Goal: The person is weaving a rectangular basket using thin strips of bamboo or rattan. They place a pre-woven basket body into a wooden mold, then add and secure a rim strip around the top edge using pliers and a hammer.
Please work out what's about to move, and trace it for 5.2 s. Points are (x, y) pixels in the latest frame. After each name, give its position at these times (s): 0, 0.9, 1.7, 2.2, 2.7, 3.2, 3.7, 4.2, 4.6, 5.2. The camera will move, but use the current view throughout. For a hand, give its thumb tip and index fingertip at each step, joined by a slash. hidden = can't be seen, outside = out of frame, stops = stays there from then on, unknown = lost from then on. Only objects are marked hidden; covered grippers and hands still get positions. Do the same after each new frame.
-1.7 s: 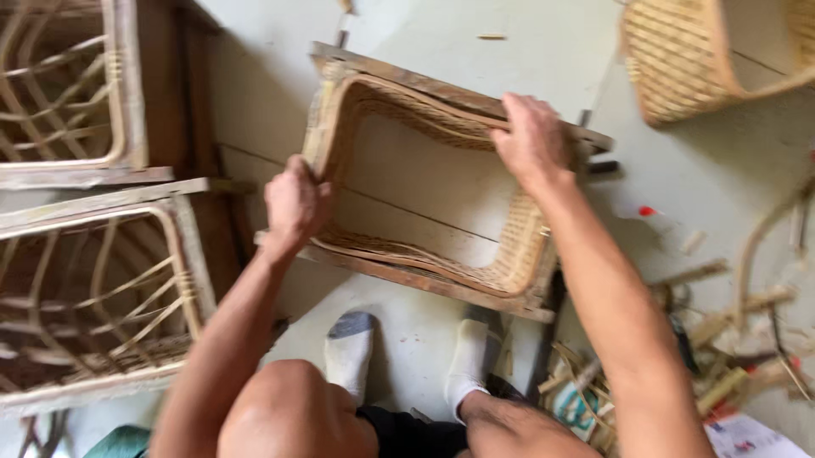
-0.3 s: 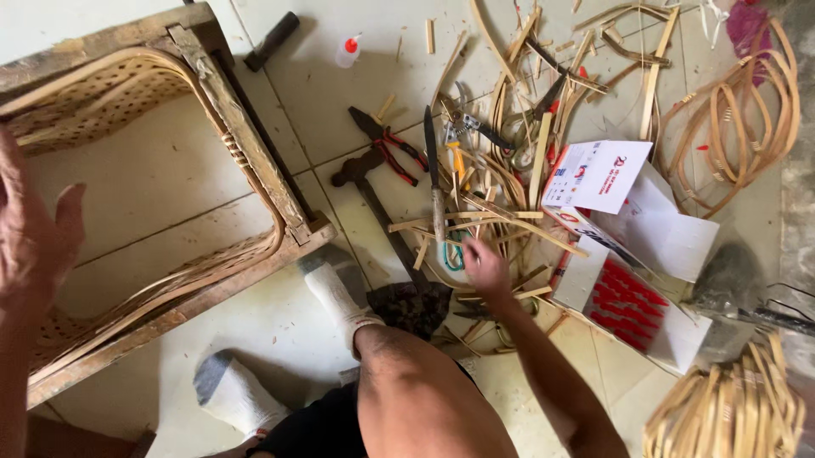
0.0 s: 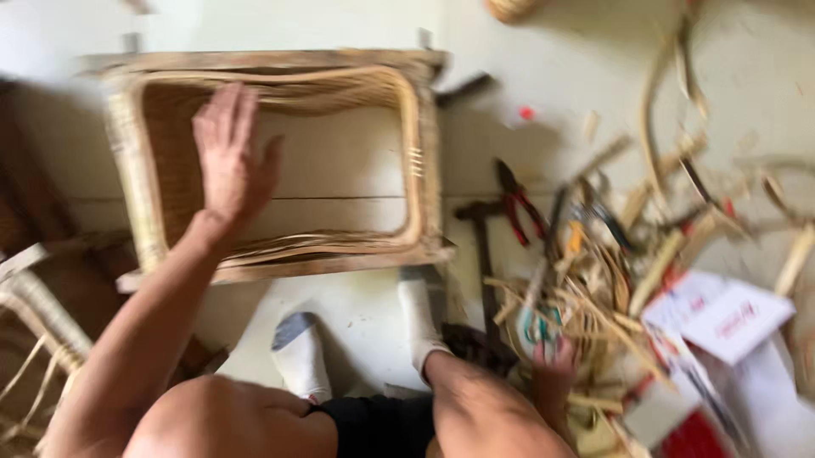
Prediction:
wooden mold with woven basket: (280, 168) (309, 153) (331, 103) (326, 136) (321, 137) (325, 132) (328, 133) (328, 135) (330, 142) (337, 135)
green-handled scissors: (541, 326) (562, 373) (487, 268) (438, 249) (433, 250) (429, 246) (415, 234) (413, 235) (415, 233) (423, 223)
left hand: (280, 140)/(249, 86) (257, 73)/(213, 73) (302, 222)/(285, 144) (307, 249)/(292, 203) (297, 251)/(286, 216) (299, 250)/(292, 218) (299, 249)/(292, 216) (300, 245)/(296, 212) (303, 250)/(298, 211) (301, 254)/(296, 217)
right hand: (540, 337)/(557, 328) (556, 350)/(569, 354) (466, 265)/(494, 245) (422, 265)/(454, 235) (418, 264)/(450, 233) (416, 256)/(449, 234) (400, 251)/(428, 218) (400, 256)/(428, 222) (403, 253)/(433, 218) (407, 257)/(436, 221)

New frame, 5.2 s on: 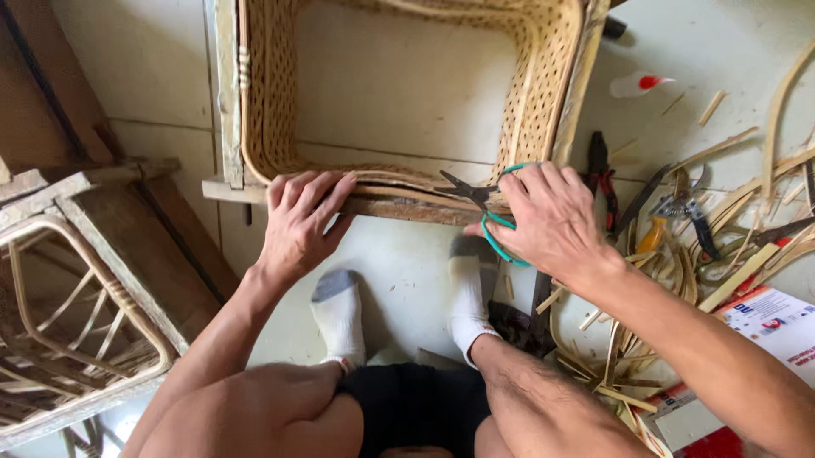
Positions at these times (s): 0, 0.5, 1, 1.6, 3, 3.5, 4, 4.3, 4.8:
wooden mold with woven basket: (407, 92) (409, 92) (404, 94) (405, 94) (415, 79) (415, 77) stops
green-handled scissors: (489, 207) (462, 211) (458, 213) (458, 212) (433, 194) (425, 194) (422, 186) (414, 189) (407, 184)
left hand: (346, 223)/(349, 184) (348, 219)/(352, 181) (359, 232)/(349, 173) (359, 231)/(352, 177) (354, 224)/(350, 177) (355, 222)/(350, 174) (329, 219)/(307, 176) (320, 218)/(307, 181) (318, 216)/(309, 181)
right hand: (465, 242)/(503, 206) (449, 238)/(482, 200) (447, 239)/(480, 202) (443, 236)/(480, 202) (417, 229)/(451, 191) (408, 227)/(448, 192) (403, 223)/(439, 180) (403, 227)/(439, 187) (389, 222)/(420, 180)

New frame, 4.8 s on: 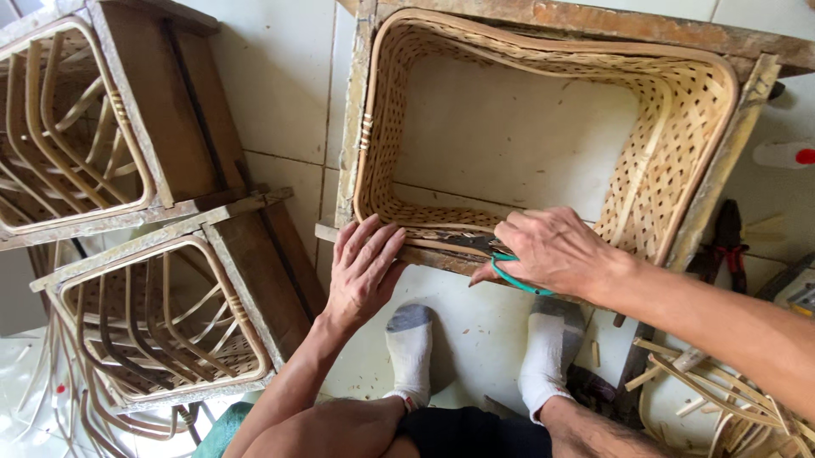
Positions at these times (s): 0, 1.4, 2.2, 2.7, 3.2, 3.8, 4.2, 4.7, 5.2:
wooden mold with woven basket: (528, 142) (479, 163) (484, 165) (488, 162) (488, 152) (468, 161) (464, 153) (490, 164) (498, 162)
green-handled scissors: (497, 256) (718, 432) (709, 439) stops
long knife with wooden handle: (775, 288) (775, 288) (775, 288) (775, 288) (775, 288) (775, 288) (741, 290) (627, 370) (587, 340)
left hand: (404, 263)/(400, 234) (456, 291)/(464, 260) (466, 298)/(467, 262) (439, 286)/(449, 243) (424, 286)/(433, 252) (442, 295)/(449, 244) (434, 284)/(434, 252) (435, 310)/(435, 255) (450, 295)/(456, 251)
right hand: (472, 285)/(511, 243) (720, 423)/(765, 424) (502, 298)/(497, 266) (506, 310)/(535, 284) (495, 298)/(497, 264) (762, 346)/(774, 333) (700, 312)/(729, 310) (610, 413)/(626, 373) (592, 359)/(547, 306)

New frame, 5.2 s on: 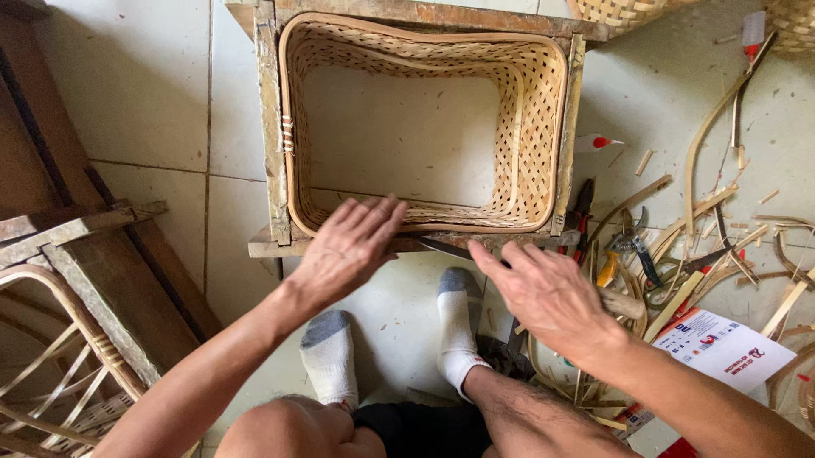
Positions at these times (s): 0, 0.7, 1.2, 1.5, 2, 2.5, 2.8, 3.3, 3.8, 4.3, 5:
wooden mold with woven basket: (418, 131) (418, 137) (400, 133) (402, 137) (398, 135) (416, 129) (408, 128) (428, 133) (418, 151) (416, 124) (411, 113)
long knife with wooden handle: (509, 265) (486, 267) (560, 285) (556, 285) (565, 280) (669, 299) (595, 304) (591, 296) stops
left hand: (395, 252)/(400, 203) (405, 254)/(403, 217) (428, 252)/(436, 204) (426, 252)/(436, 210) (430, 256)/(430, 227) (421, 252)/(421, 232) (417, 258)/(425, 212) (360, 73)/outside (406, 52)/(359, 41) (332, 117)/(290, 149) (430, 264)/(424, 247)
right hand: (517, 275)/(477, 243) (502, 278)/(475, 248) (562, 288)/(534, 255) (556, 290)/(528, 251) (570, 292)/(531, 251) (653, 312)/(668, 287) (579, 321)/(591, 319) (509, 298)/(497, 299) (493, 260)/(490, 273) (520, 83)/(512, 89) outside

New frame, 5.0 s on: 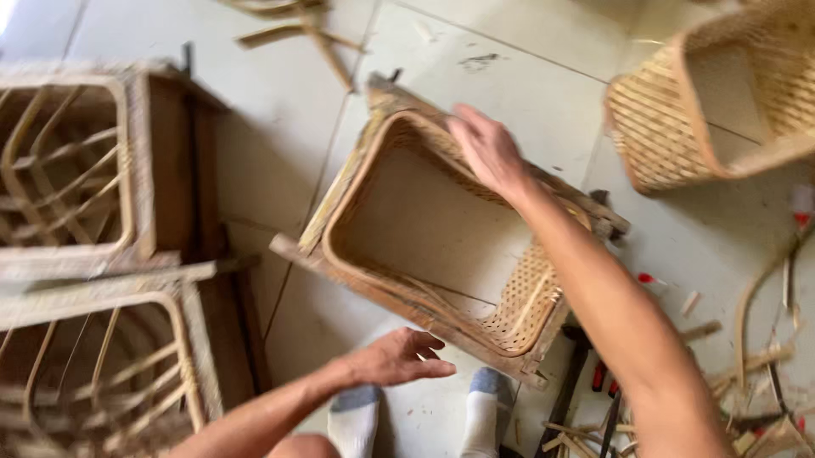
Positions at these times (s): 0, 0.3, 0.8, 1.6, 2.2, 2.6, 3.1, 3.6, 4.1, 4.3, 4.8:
wooden mold with woven basket: (452, 235) (431, 255) (431, 255) (431, 239) (427, 245) (443, 243) (438, 254) (447, 259) (437, 247) (442, 237) (452, 249)
thin bamboo rim hoop: hidden hidden hidden hidden hidden hidden hidden (445, 56) (425, 49) (471, 7) (592, 204)
left hand: (449, 365)/(445, 347) (333, 373)/(339, 365) (291, 381)/(287, 365) (344, 343)/(314, 295) (422, 356)/(425, 312) (425, 354)/(428, 326) (424, 358)/(425, 330) (389, 299)/(388, 249) (359, 257)/(317, 203) (353, 249)/(317, 197) (416, 259)/(408, 223)
right hand: (451, 119)/(452, 105) (509, 254)/(510, 209) (541, 251)/(556, 178) (563, 299)/(586, 282) (448, 359)/(463, 304) (445, 353)/(443, 323) (438, 352)/(436, 325) (545, 166)/(549, 154) (450, 139)/(453, 142) (493, 68)/(492, 68) (496, 321)/(492, 321)

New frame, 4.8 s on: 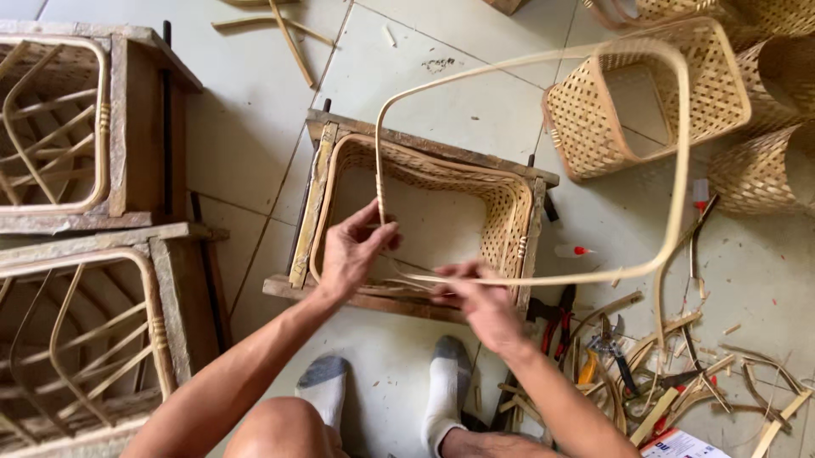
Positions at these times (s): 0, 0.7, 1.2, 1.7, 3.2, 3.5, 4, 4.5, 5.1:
thin bamboo rim hoop: (532, 163) (451, 204) (437, 202) (430, 203) (421, 218) (424, 218) (427, 217) (435, 220) (433, 213)
left hand: (391, 227)/(383, 198) (359, 283)/(339, 279) (344, 317)/(338, 278) (344, 306)/(338, 276) (331, 319)/(327, 290) (335, 319)/(328, 292) (321, 193)/(315, 147) (319, 185)/(296, 140) (401, 174)/(414, 141)
right hand: (461, 279)/(458, 280) (529, 278)/(522, 272) (532, 224)/(540, 229) (525, 228)/(526, 239) (497, 213)/(525, 202) (394, 168)/(410, 157) (398, 171)/(413, 166) (397, 173)/(410, 172) (407, 172)/(412, 174)

